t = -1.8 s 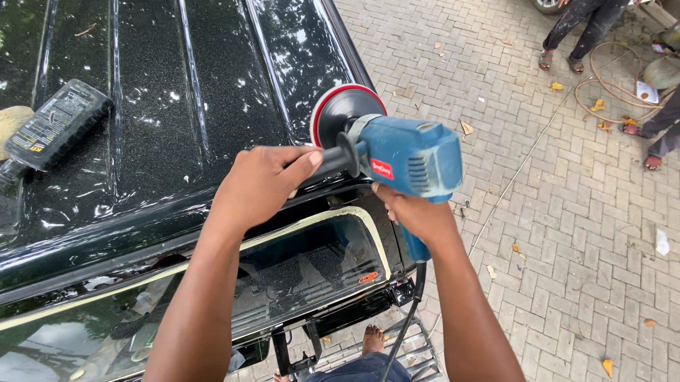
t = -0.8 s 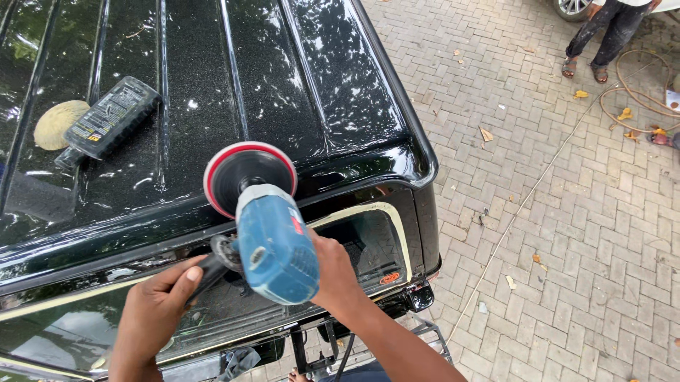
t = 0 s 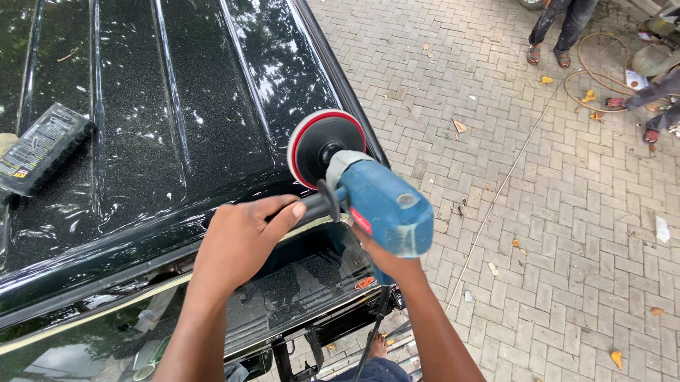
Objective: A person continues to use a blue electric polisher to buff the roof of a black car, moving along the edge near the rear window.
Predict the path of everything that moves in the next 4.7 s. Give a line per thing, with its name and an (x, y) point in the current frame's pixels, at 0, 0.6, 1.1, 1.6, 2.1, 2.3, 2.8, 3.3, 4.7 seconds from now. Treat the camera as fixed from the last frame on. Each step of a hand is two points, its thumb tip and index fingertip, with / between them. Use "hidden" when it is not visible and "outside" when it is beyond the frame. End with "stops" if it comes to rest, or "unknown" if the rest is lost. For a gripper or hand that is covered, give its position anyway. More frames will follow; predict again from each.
blue electric polisher: (361, 186) (264, 222) (119, 285) (271, 226) (222, 245) (147, 277) (47, 320) (207, 251) outside
left hand: (299, 213)/(301, 205) (189, 276)/(202, 268) (56, 357)/(85, 353) (200, 288)/(205, 281) (168, 317)/(161, 305) (103, 354)/(98, 345) outside (106, 329)/(116, 320) outside
right hand: (359, 218)/(357, 215) (294, 265)/(297, 263) (146, 331)/(168, 318) (305, 250)/(298, 250) (227, 291)/(225, 280) (170, 321)/(171, 302) (66, 368)/(83, 347) (278, 257)/(270, 252) outside

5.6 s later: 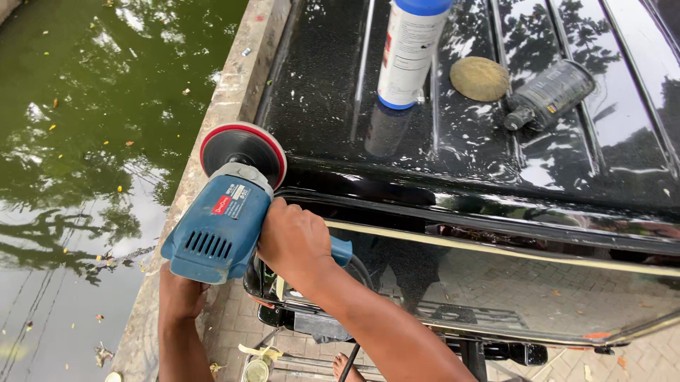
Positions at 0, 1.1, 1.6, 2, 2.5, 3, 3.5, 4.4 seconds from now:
blue electric polisher: (228, 199) (583, 234) (424, 220) (315, 204) (248, 198) (242, 179) (243, 180) (355, 202)
left hand: (204, 274)/(192, 279) (538, 260)/(501, 250) (359, 256)/(350, 252) (255, 245)/(259, 246) (200, 246)/(204, 269) (187, 214)/(191, 244) (190, 213)/(195, 241) (281, 222)/(277, 227)
right hand: (272, 235)/(280, 228) (542, 288)/(544, 260) (424, 270)/(432, 249) (325, 255)/(341, 240) (273, 245)/(291, 232) (248, 223)/(279, 221) (255, 230)/(283, 222) (359, 257)/(363, 236)

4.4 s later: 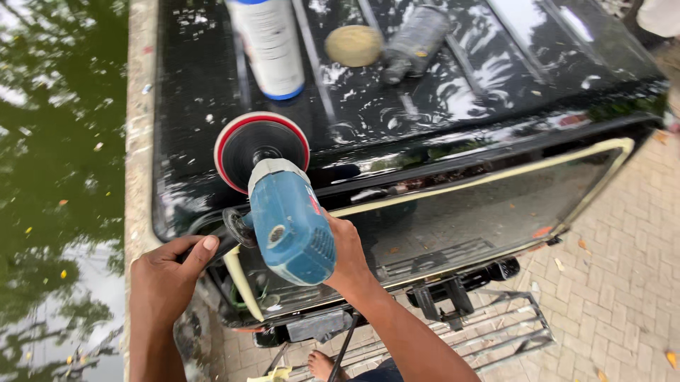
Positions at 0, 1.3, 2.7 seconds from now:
blue electric polisher: (279, 198) (339, 200) (564, 141)
left hand: (211, 245)/(212, 252) (273, 245)/(271, 248) (512, 166)/(487, 169)
right hand: (302, 249)/(299, 227) (366, 244)/(366, 228) (574, 187)/(574, 180)

